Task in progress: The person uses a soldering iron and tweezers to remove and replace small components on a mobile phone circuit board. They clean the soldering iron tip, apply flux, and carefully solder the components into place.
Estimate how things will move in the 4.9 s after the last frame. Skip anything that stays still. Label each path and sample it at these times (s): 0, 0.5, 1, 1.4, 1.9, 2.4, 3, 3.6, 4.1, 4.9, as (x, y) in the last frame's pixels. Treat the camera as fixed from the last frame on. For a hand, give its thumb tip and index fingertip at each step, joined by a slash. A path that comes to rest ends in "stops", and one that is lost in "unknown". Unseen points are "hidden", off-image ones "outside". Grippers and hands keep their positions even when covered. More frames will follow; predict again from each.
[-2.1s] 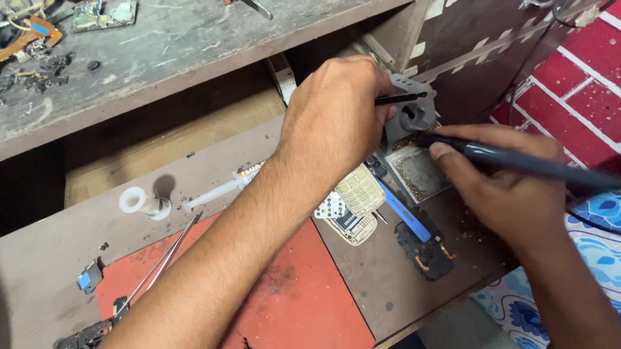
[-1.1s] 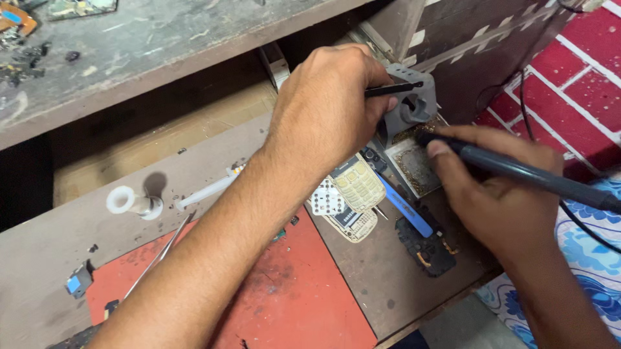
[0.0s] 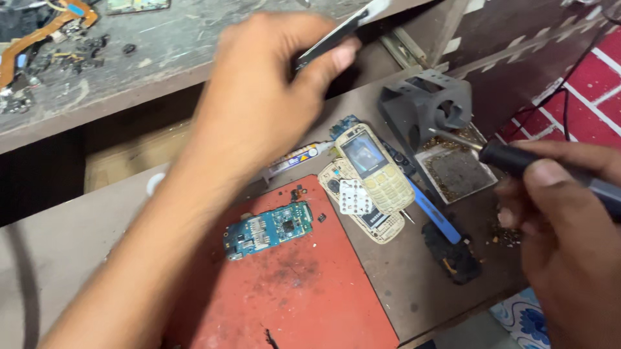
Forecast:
black soldering iron: (553, 174) (488, 213) (491, 209) (490, 210) (493, 209) (478, 220) (440, 241) (433, 245) stops
black tweezers: (328, 43) (249, 179) (186, 140) (166, 79) (237, 130) (231, 186) (221, 207) (228, 209) stops
flux syringe: (272, 169) (272, 170) (249, 146) (224, 135) (237, 115) (218, 148) (216, 165) (220, 167) (222, 169) (217, 166)
left hand: (349, 59)/(343, 44) (232, 203)/(233, 182) (217, 167)/(203, 146) (215, 127)/(208, 114) (261, 109)/(196, 28) (249, 155)/(139, 60) (236, 177)/(141, 89) (239, 181)/(155, 93) (234, 182)/(160, 92) (222, 186)/(155, 92)
right hand: (544, 174)/(529, 154) (434, 195)/(429, 174) (449, 191)/(442, 172) (442, 192)/(439, 173) (450, 198)/(445, 177) (436, 209)/(433, 183) (382, 227)/(380, 199) (373, 232)/(371, 204) stops

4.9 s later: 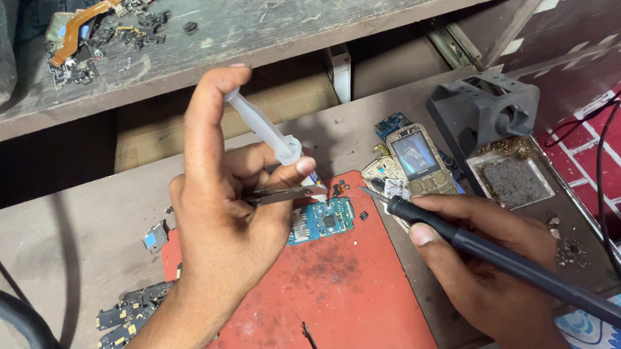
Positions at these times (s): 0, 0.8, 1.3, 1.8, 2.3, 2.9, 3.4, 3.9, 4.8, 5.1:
black soldering iron: (487, 251) (487, 251) (488, 251) (490, 250) (490, 250) (489, 248) (489, 248) (490, 249) (506, 251) (507, 255)
black tweezers: (281, 196) (274, 198) (288, 198) (296, 225) (306, 230) (272, 206) (287, 206) (303, 205) (326, 158) (345, 162)
flux syringe: (287, 148) (280, 151) (291, 151) (302, 169) (307, 173) (279, 154) (290, 157) (303, 154) (338, 126) (355, 138)
left hand: (275, 170)/(229, 68) (258, 182)/(220, 69) (268, 185)/(238, 68) (281, 192)/(254, 86) (276, 210)/(268, 93) (269, 175)/(222, 69) (289, 173)/(244, 76) (287, 176)/(261, 75) (302, 151)/(340, 103) (316, 158)/(338, 129)
right hand: (422, 232)/(420, 200) (423, 229)/(422, 198) (422, 229)/(420, 200) (423, 230)/(423, 197) (423, 230)/(423, 197) (421, 228)/(422, 198) (424, 231)/(423, 199) (423, 230)/(423, 197) (440, 227)/(443, 196) (440, 228)/(443, 199)

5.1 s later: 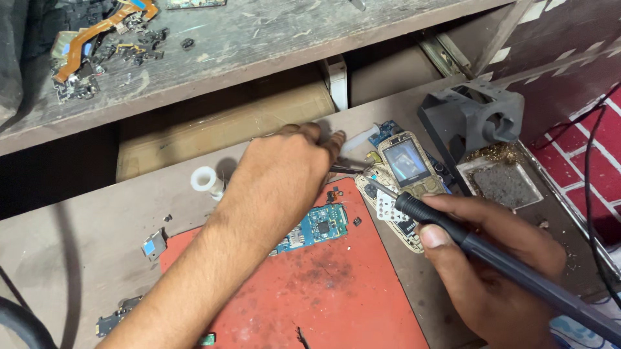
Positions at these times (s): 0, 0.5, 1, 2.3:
black soldering iron: (493, 256) (478, 247) (441, 236) (435, 246)
black tweezers: (338, 169) (295, 196) (276, 249) (274, 247)
flux syringe: (347, 145) (333, 155) stops
left hand: (310, 165)/(330, 136) (271, 207)/(294, 163) (284, 256)/(280, 216) (285, 257)/(279, 217)
right hand: (429, 231)/(431, 203) (420, 231)/(417, 199) (380, 231)/(379, 206) (374, 235)/(372, 215)

